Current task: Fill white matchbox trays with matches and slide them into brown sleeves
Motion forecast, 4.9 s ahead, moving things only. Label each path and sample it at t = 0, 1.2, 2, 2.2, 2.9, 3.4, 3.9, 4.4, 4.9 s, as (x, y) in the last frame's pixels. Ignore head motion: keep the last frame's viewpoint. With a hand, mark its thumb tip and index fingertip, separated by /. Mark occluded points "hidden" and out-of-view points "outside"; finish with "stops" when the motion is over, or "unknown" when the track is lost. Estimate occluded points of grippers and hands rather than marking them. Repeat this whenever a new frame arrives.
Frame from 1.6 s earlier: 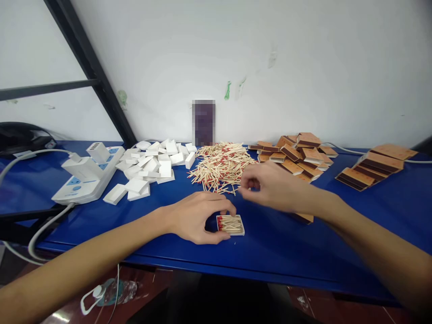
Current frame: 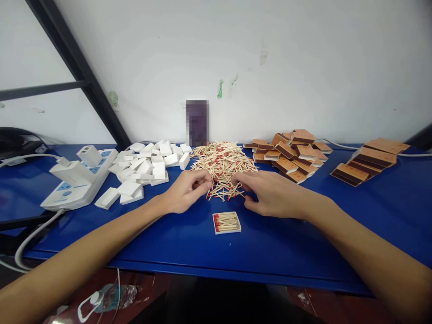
small bunch of red-tipped matches: hidden (228, 199) (230, 201) (230, 201) (235, 206) (235, 206) (234, 204) stops
left hand: (213, 184)/(207, 191) (213, 195)/(210, 202) (221, 218)/(226, 211) (220, 208)/(225, 205) (221, 212)/(229, 209) (220, 211)/(227, 208) (220, 210)/(226, 207) (220, 205)/(223, 204) (220, 207)/(225, 204)
right hand: (250, 196)/(235, 190) (236, 196)/(237, 199) (245, 206)/(245, 210) (245, 204)/(243, 208) (236, 198)/(237, 204) (248, 212)/(245, 209) (243, 202)/(239, 204) (241, 203)/(241, 204) (239, 201)/(241, 205)

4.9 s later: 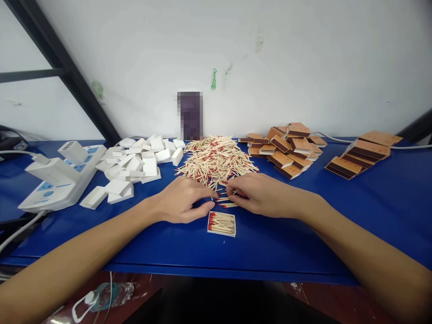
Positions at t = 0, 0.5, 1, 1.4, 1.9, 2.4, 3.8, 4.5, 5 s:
small bunch of red-tipped matches: (226, 201) (228, 200) (228, 201) (229, 204) (231, 204) (230, 205) (231, 206) (224, 211) (222, 216)
left hand: (214, 204)/(218, 201) (214, 209)/(219, 207) (214, 211)/(223, 205) (214, 213)/(220, 210) (212, 227)/(214, 212) (211, 234)/(211, 215) (216, 235)/(210, 213) (211, 227)/(208, 214) (205, 220)/(206, 217)
right hand: (234, 197)/(235, 201) (235, 193)/(238, 198) (235, 197)/(234, 202) (236, 205)/(236, 205) (237, 208)/(239, 206) (237, 210)/(238, 208) (236, 211)/(234, 212) (234, 217)/(237, 216) (230, 215)/(233, 213)

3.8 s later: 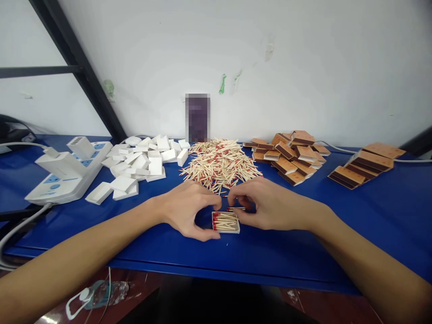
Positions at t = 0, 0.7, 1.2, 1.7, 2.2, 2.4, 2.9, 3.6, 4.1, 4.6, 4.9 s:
white matchbox tray with matches: (225, 222) (226, 223) (226, 223) (226, 225) (224, 222) (224, 220) (227, 214) (225, 211) (223, 216) stops
small bunch of red-tipped matches: (236, 209) (229, 214) (227, 218) (228, 219) hidden hidden hidden hidden hidden hidden hidden
left hand: (219, 237)/(214, 215) (215, 229)/(212, 216) (209, 221)/(210, 218) (217, 236)/(212, 218) (214, 232)/(210, 216) (213, 230)/(212, 215) (212, 211)/(208, 205) (217, 226)/(220, 209) (218, 227)/(223, 213) (219, 226)/(225, 212) (216, 225)/(224, 213)
right hand: (240, 214)/(239, 215) (238, 220)/(242, 220) (234, 218)/(238, 216) (226, 226)/(231, 219) (234, 221)/(232, 221) (231, 222)/(232, 220) (231, 229)/(232, 213) (229, 226)/(234, 210) (234, 210)/(230, 208) (234, 205)/(234, 204) (282, 203)/(278, 191)

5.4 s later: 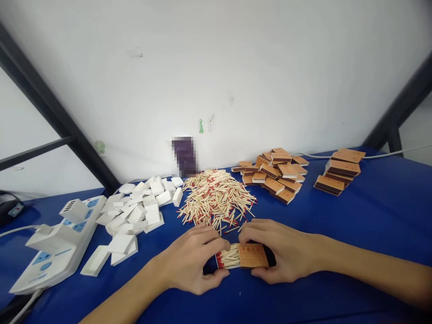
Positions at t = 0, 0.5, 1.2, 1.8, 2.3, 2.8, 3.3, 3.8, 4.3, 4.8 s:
white matchbox tray with matches: (229, 257) (230, 261) (240, 261) (240, 266) hidden hidden hidden hidden hidden hidden
brown matchbox sleeve: (253, 256) (252, 255) (256, 263) (255, 269) (342, 175) (335, 178) (336, 177) (339, 179) (337, 181) (336, 184)
brown matchbox sleeve: hidden hidden hidden hidden hidden hidden hidden hidden (290, 167) (280, 219)
left hand: (225, 271)/(228, 254) (228, 275)/(233, 254) (244, 284)/(234, 257) (236, 283)/(215, 266) (231, 260)/(219, 265) (226, 256)/(217, 266) (225, 257)/(217, 265) (227, 256)/(218, 264) (168, 206)/(164, 199) (165, 214)/(168, 201)
right hand: (258, 272)/(246, 253) (257, 271)/(247, 251) (256, 272)/(240, 253) (249, 279)/(240, 271) (328, 182)/(325, 170) (327, 182)/(326, 176) (344, 170)/(330, 163) (335, 173)/(325, 165) (286, 172)/(291, 169) (291, 223)/(287, 219)

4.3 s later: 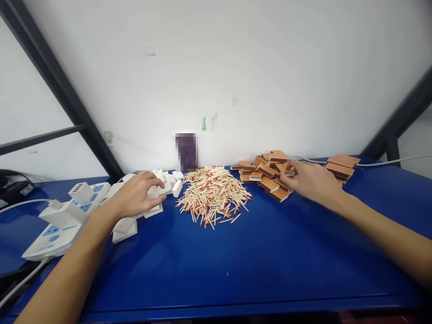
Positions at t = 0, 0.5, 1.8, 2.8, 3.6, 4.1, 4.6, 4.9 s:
empty white matchbox tray: hidden (155, 198) (223, 264) (225, 269) stops
brown matchbox sleeve: (286, 168) (270, 214) (267, 212) stops
small bunch of red-tipped matches: hidden hidden hidden (218, 230) (221, 227) (226, 231) (233, 232) (232, 231)
left hand: (167, 195)/(164, 189) (164, 203)/(168, 192) (236, 291)/(251, 272) (215, 238)/(213, 231) (211, 227)/(210, 228) (216, 234)/(220, 234) (218, 240)/(228, 232) (218, 239)/(227, 233)
right hand: (282, 172)/(288, 170) (281, 219)/(278, 215) (223, 229)/(216, 231) (225, 232)/(223, 236) (225, 233)/(234, 238) (234, 236)/(238, 242) (245, 232)/(242, 235) (241, 226)/(242, 230)

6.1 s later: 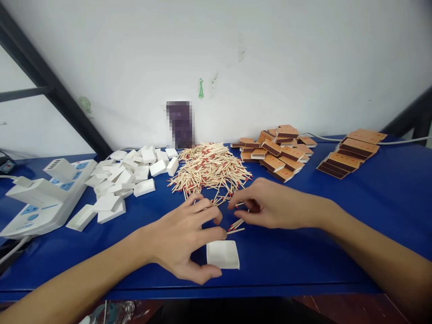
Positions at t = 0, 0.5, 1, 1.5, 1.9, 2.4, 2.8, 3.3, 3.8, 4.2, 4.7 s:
small bunch of red-tipped matches: (236, 226) (240, 223) (237, 219) (229, 224) (223, 227) stops
left hand: (219, 270)/(223, 240) (225, 264)/(240, 234) (225, 265)/(239, 230) (210, 254)/(228, 239) (206, 230)/(215, 229) (210, 234)/(216, 227) (215, 233)/(211, 226) (217, 230)/(211, 229) (218, 229)/(210, 228) (204, 210)/(213, 205) (207, 213)/(216, 208)
right hand: (241, 213)/(234, 215) (254, 208)/(253, 212) (251, 207)/(248, 209) (246, 214)/(253, 217) (254, 213)/(245, 219) (243, 212)/(247, 216) (226, 218)/(229, 224) (243, 220)/(241, 222) (235, 227)/(234, 229) (247, 199)/(231, 197) (236, 200)/(233, 204)

